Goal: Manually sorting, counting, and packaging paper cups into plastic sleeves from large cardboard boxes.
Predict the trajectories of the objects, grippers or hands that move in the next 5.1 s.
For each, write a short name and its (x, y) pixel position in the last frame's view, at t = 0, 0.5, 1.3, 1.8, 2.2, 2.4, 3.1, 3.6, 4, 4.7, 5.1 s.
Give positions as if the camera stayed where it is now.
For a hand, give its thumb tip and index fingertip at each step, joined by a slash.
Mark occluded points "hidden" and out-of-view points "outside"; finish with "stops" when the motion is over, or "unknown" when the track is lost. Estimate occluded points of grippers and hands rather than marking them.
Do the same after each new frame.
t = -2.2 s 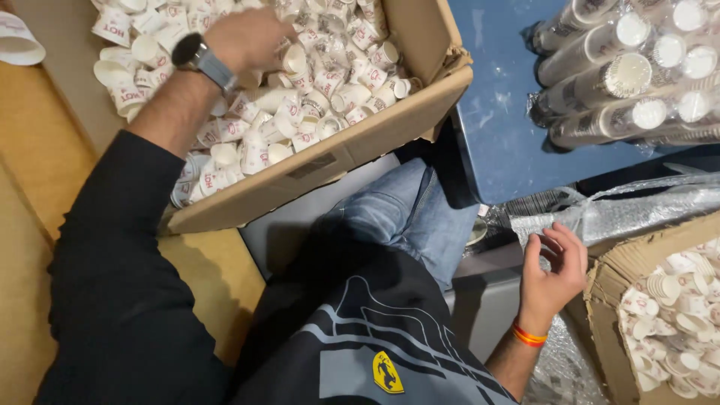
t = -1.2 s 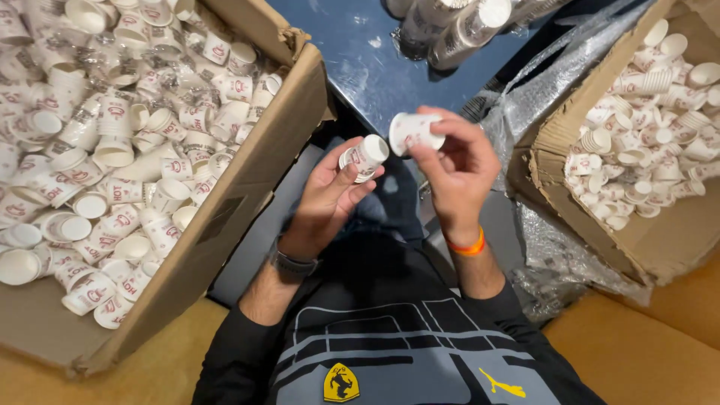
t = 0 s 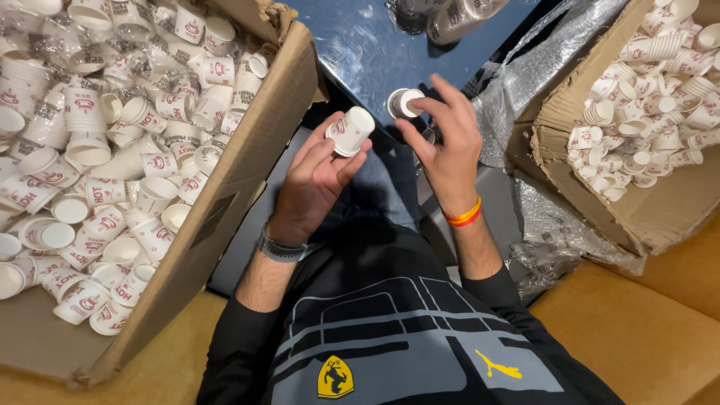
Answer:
stack of white paper cups: (405, 104) (405, 104) (411, 105) (389, 101) (389, 101) (389, 101) (389, 101) (389, 101) (389, 101) (389, 101) (399, 106)
nested white paper cups: (350, 130) (371, 137) hidden hidden hidden hidden hidden hidden hidden hidden hidden
nested white paper cups: hidden hidden hidden hidden hidden hidden (353, 173) (362, 159) (367, 166) (412, 165) hidden
left hand: (331, 142)/(344, 115) (355, 151)/(365, 125) (360, 167)/(367, 137) (63, 117)/(4, 128) (38, 125)/(9, 117) (50, 129)/(28, 116) (355, 166)/(350, 154) (357, 164)/(363, 145) (371, 167)/(375, 150) (376, 172)/(382, 145) (73, 115)/(59, 86)
right hand: (404, 122)/(423, 104) (422, 122)/(444, 106) (408, 120)/(427, 103) (389, 135)/(428, 106) (399, 142)/(426, 118) (399, 144)/(424, 123) (403, 176)/(418, 156) (412, 141)/(445, 116) (434, 157)/(469, 127) (413, 181)/(434, 145) (389, 121)/(411, 86)

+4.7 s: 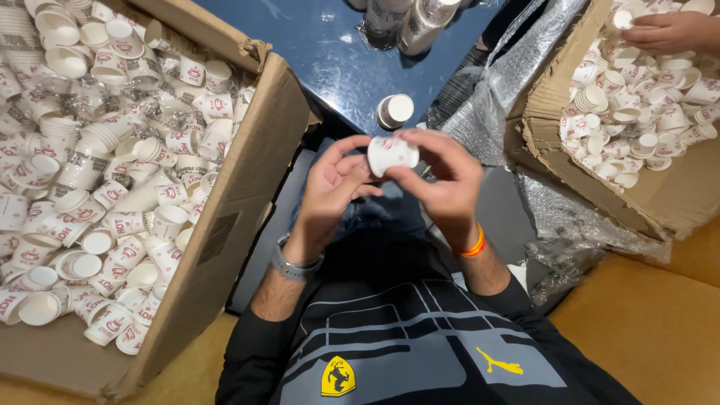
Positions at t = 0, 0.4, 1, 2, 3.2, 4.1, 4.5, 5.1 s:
stack of white paper cups: (395, 110) (377, 105) (376, 105) (400, 105) (381, 100) stops
white paper cup with red print: hidden hidden (64, 100) (349, 135) hidden hidden hidden hidden
white paper cup with red print: hidden hidden hidden hidden hidden (267, 159) (429, 129) (400, 95)
white paper cup with red print: hidden hidden hidden hidden hidden (237, 209) (349, 167) (364, 185)
left hand: (361, 166)/(365, 142) (91, 135)/(79, 112) (80, 118)/(56, 121) (360, 151)/(329, 117) (73, 131)/(63, 127) (263, 194)/(263, 162) (362, 171)/(365, 149) (369, 180)/(377, 163)
right hand: (391, 169)/(405, 132) (369, 120)/(383, 84) (401, 162)/(427, 133) (398, 123)/(411, 101) (372, 147)/(397, 117) (357, 190)/(383, 143) (416, 152)/(434, 127) (393, 105)/(403, 86)

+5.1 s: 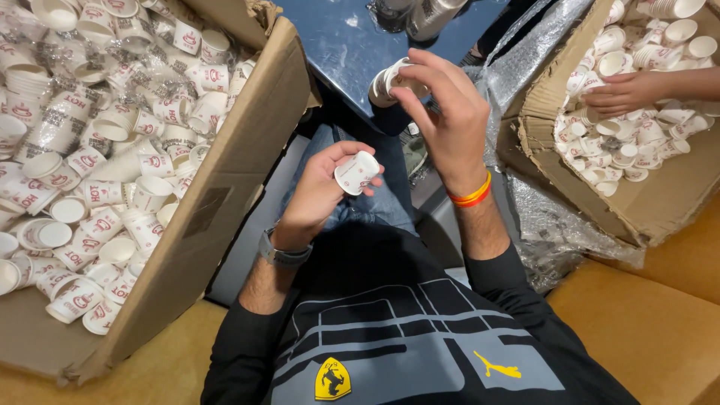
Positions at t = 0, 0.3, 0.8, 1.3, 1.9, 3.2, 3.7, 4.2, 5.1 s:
stack of white paper cups: (384, 89) (380, 89) (389, 96) (396, 79) (381, 75) (389, 85) stops
white paper cup with red print: (357, 172) (367, 150) (379, 148) (386, 153) (386, 69) hidden hidden hidden hidden
nested white paper cups: hidden hidden hidden hidden hidden outside (361, 148) (369, 141) (375, 139)
left hand: (363, 167)/(371, 151) (375, 146)/(378, 131) (375, 145)/(385, 127) (386, 147)/(375, 135) (132, 106)/(141, 94) outside (360, 178)/(351, 131) (357, 160)/(358, 130) (358, 152)/(360, 125)
right hand: (394, 90)/(407, 69) (385, 92)/(395, 70) (380, 100)/(390, 82) (404, 157)/(409, 127) (376, 90)/(384, 77) (343, 161)/(356, 147) (398, 138)/(417, 112) (393, 115)/(418, 86) (400, 138)/(430, 106)

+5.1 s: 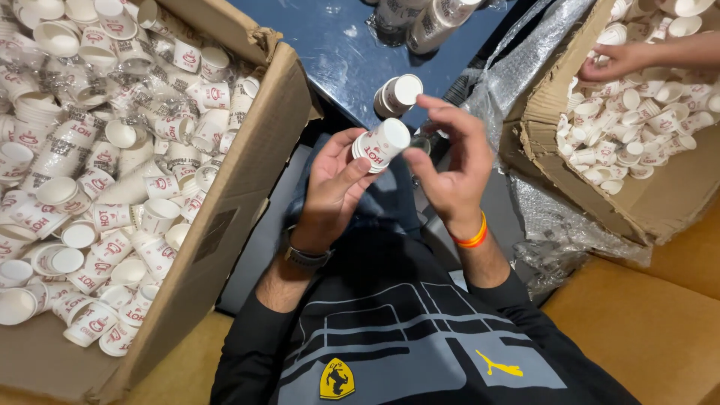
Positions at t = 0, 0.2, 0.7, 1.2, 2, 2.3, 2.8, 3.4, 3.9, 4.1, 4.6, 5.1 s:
stack of white paper cups: (397, 96) (397, 96) (397, 96) (397, 96) (409, 100) (365, 115) stops
nested white paper cups: (380, 145) (381, 148) (373, 142) (367, 147) (408, 95) hidden hidden hidden hidden hidden hidden hidden
white paper cup with red print: hidden hidden hidden hidden hidden hidden hidden hidden (101, 94) (73, 103) outside (338, 144)
white paper cup with red print: hidden hidden hidden hidden hidden hidden hidden hidden hidden hidden outside (456, 104)
left hand: (364, 159)/(365, 132) (373, 161)/(372, 130) (359, 155)/(359, 128) (358, 157)/(358, 131) (333, 181)/(325, 161) (177, 175)/(151, 153) (129, 162)/(125, 159) (95, 130)/(67, 108) (94, 119)/(93, 106) outside (17, 198)/outside (342, 161)/(347, 144)
right hand: (407, 145)/(437, 112) (410, 145)/(432, 124) (408, 122)/(433, 102) (413, 108)/(438, 92) (399, 112)/(420, 90) (382, 118)/(415, 87) (385, 145)/(419, 116) (382, 152)/(400, 133) (387, 165)/(402, 150) (384, 167)/(399, 152) (367, 198)/(380, 182) (436, 129)/(476, 87)

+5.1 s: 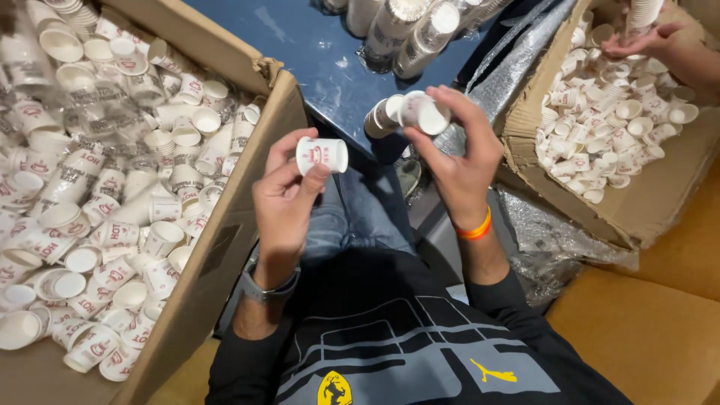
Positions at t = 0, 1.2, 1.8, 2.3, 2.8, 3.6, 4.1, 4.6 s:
stack of white paper cups: (384, 116) (384, 116) (384, 116) (384, 116) (384, 116) (352, 103) (348, 99) (348, 99)
white paper cup with red print: hidden hidden hidden (144, 67) (377, 95) (357, 96) hidden hidden
right hand: (408, 137)/(438, 98) (339, 139)/(370, 102) (371, 172)/(402, 143) (310, 191)/(324, 158) (377, 107)/(385, 83) (336, 109)/(366, 66) (341, 153)/(385, 112) (370, 182)/(395, 138)

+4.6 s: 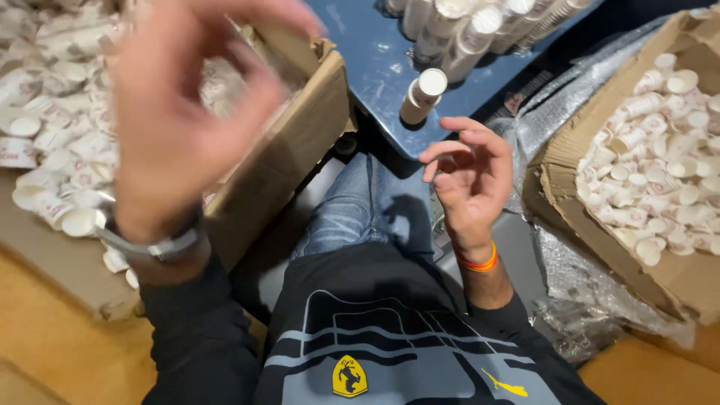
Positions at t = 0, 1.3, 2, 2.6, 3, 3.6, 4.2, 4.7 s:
stack of white paper cups: (422, 97) (422, 97) (422, 97) (422, 97) (422, 97) (427, 104) (398, 189) (411, 174)
clear plastic sleeve: hidden (384, 200) (414, 211) (400, 112) (412, 106) (438, 109) (392, 197) (405, 180)
left hand: (268, 71)/(277, 30) (410, 129)/(413, 136) (403, 148)/(428, 147) (421, 63)/(425, 65) (418, 62)/(419, 72) (409, 88)/(401, 93) (398, 106)/(403, 125) (414, 187)/(427, 150)
right hand: (434, 169)/(468, 131) (437, 159)/(437, 149) (465, 151)/(456, 149) (458, 91)/(460, 92) (455, 83)/(446, 93) (443, 120)/(447, 101) (442, 134)/(439, 130) (435, 153)/(438, 146)

